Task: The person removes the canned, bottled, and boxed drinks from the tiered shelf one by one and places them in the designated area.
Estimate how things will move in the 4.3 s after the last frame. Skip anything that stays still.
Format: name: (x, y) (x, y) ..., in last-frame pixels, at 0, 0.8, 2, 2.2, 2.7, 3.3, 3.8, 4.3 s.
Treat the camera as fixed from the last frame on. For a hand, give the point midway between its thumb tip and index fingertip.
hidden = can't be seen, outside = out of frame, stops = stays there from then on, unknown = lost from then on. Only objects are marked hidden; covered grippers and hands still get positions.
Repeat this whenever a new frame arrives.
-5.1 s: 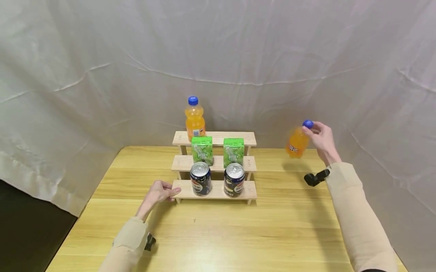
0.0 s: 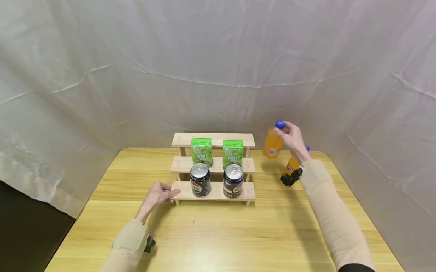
green drink carton: (232, 153) (232, 153) (232, 153) (232, 153) (232, 154) (252, 151) (288, 160) (298, 174)

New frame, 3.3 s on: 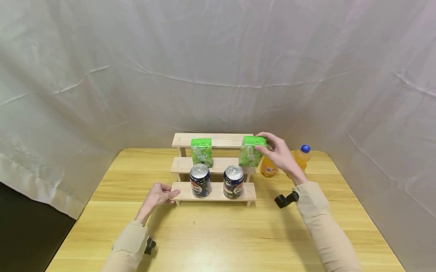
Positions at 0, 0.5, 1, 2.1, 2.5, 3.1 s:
green drink carton: (252, 152) (289, 161) (299, 174) (301, 181) (302, 181) hidden
right hand: (257, 142) (294, 152) (304, 166) (307, 169) (297, 150) (247, 136)

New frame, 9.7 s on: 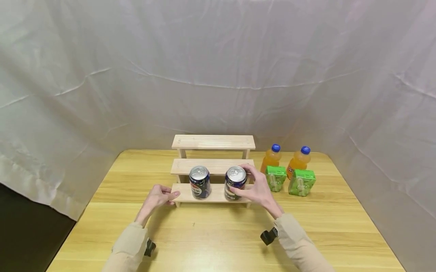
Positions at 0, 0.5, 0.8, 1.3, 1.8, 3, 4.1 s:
dark Pepsi can: (235, 184) (258, 184) (279, 187) (305, 194) (308, 197) stops
right hand: (236, 178) (260, 180) (284, 182) (310, 189) (313, 193) (288, 175) (198, 176)

